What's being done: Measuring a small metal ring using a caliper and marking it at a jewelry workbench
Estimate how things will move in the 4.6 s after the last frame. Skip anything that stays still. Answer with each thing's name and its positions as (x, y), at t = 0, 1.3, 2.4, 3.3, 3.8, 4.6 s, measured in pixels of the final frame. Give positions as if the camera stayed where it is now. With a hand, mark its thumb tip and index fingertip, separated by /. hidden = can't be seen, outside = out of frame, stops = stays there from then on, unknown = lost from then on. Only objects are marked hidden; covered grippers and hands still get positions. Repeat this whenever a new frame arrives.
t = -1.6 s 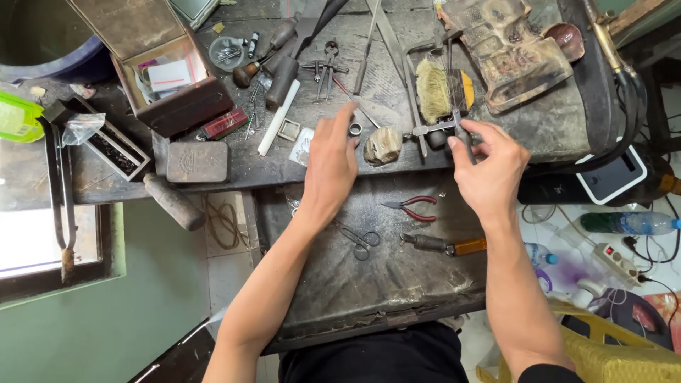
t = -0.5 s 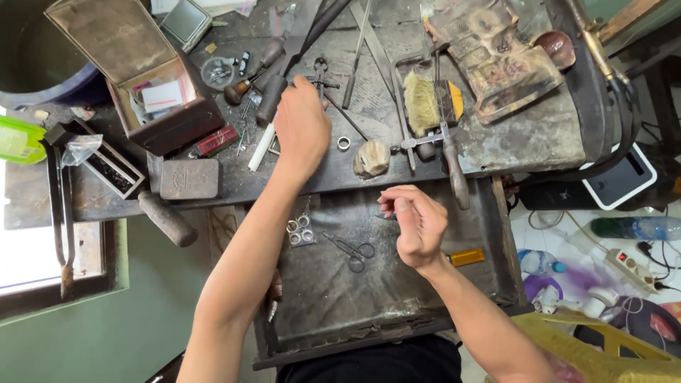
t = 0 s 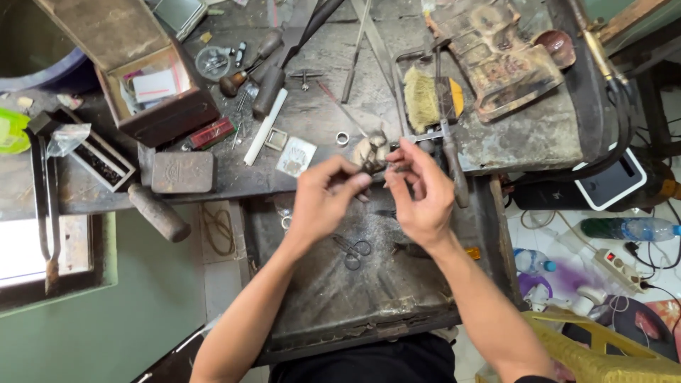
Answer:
metal spring divider caliper: (371, 160) (388, 171) (385, 171) (387, 169) (384, 173) (361, 167)
small white square packet of tiny stones: (296, 157) (296, 157) (296, 157) (296, 157) (296, 157) (310, 162)
left hand: (367, 177)/(361, 172) (379, 192)/(392, 202) (379, 193)/(383, 206) (379, 194)/(383, 207) (377, 193)/(383, 204) (304, 179)/(298, 170)
right hand: (391, 170)/(398, 151) (394, 167)/(395, 174) (390, 170)/(390, 178) (388, 176)/(391, 176) (385, 178)/(386, 181) (348, 175)/(349, 168)

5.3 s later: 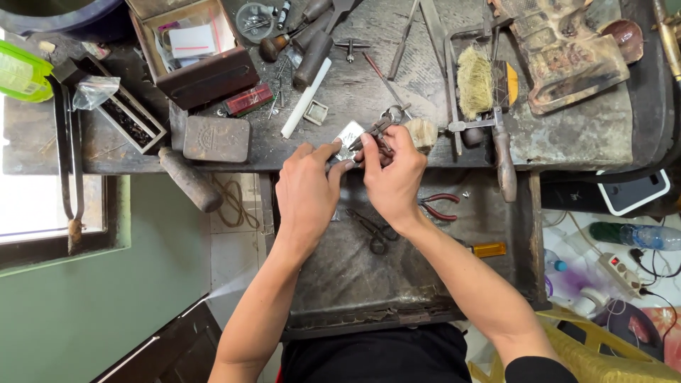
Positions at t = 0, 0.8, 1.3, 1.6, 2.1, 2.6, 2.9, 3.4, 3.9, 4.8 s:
metal spring divider caliper: (377, 129) (375, 122) (374, 120) (374, 120) (435, 141) (455, 137) (462, 136) (484, 119) (472, 111) (458, 124)
small silver ring: (390, 116) (390, 116) (390, 116) (390, 116) (390, 116) (390, 116) (402, 115) (424, 112) stops
small white square packet of tiny stones: (350, 139) (350, 139) (350, 140) (350, 140) (336, 133) stops
left hand: (348, 162)/(338, 148) (348, 161)/(338, 146) (348, 161)/(337, 146) (347, 161)/(337, 145) (405, 168)/(407, 153) (411, 144)/(412, 140) (395, 126)/(404, 118) (417, 119)/(429, 92) (420, 122)/(426, 104) (413, 122)/(423, 107)
right hand: (368, 133)/(374, 136) (366, 131)/(371, 130) (366, 130)/(368, 127) (366, 131)/(368, 128) (431, 149)/(428, 136) (458, 142)/(444, 135) (469, 137)/(452, 133) (467, 124)/(472, 107) (454, 114)/(481, 100) (439, 122)/(456, 110)

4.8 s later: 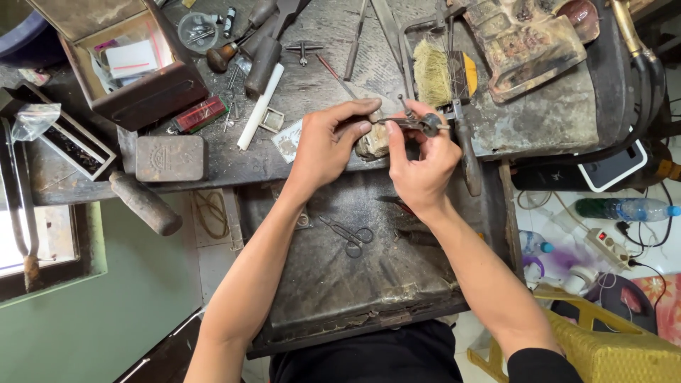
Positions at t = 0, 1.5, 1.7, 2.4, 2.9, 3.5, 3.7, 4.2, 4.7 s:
metal spring divider caliper: (412, 121) (427, 115) (418, 114) (414, 124) stops
small silver ring: (375, 115) (363, 107) (372, 114) stops
left hand: (370, 122)/(378, 106) (366, 115)/(369, 88) (370, 117)/(377, 99) (371, 120)/(377, 104) (372, 121)/(376, 106) stops
right hand: (393, 121)/(408, 107) (404, 114)/(409, 109) (397, 115)/(403, 111) (391, 119)/(395, 122) stops

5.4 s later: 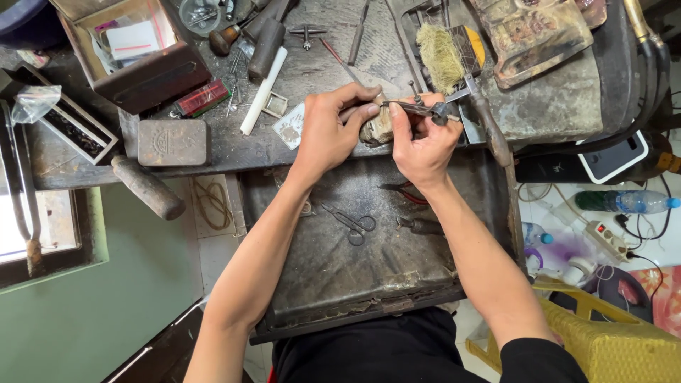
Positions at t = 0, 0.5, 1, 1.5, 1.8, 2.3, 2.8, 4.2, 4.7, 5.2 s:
left hand: (377, 104)/(379, 96) (379, 101)/(378, 98) (376, 104)/(369, 107) (373, 109)/(365, 109) (373, 104)/(379, 87) (373, 104)/(381, 87) (371, 107)/(376, 93) (373, 108)/(369, 108) stops

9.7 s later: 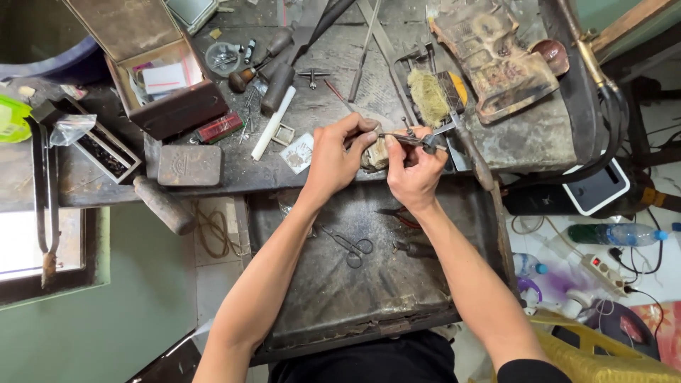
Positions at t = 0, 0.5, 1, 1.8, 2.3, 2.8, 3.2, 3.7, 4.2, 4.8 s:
left hand: (376, 133)/(373, 133) (372, 132)/(371, 133) (373, 133)/(373, 131) (373, 131)/(378, 120) (373, 130)/(379, 119) (371, 137)/(376, 119) (372, 135)/(380, 116) (372, 136)/(376, 115) (369, 138)/(369, 113) (370, 131)/(377, 115)

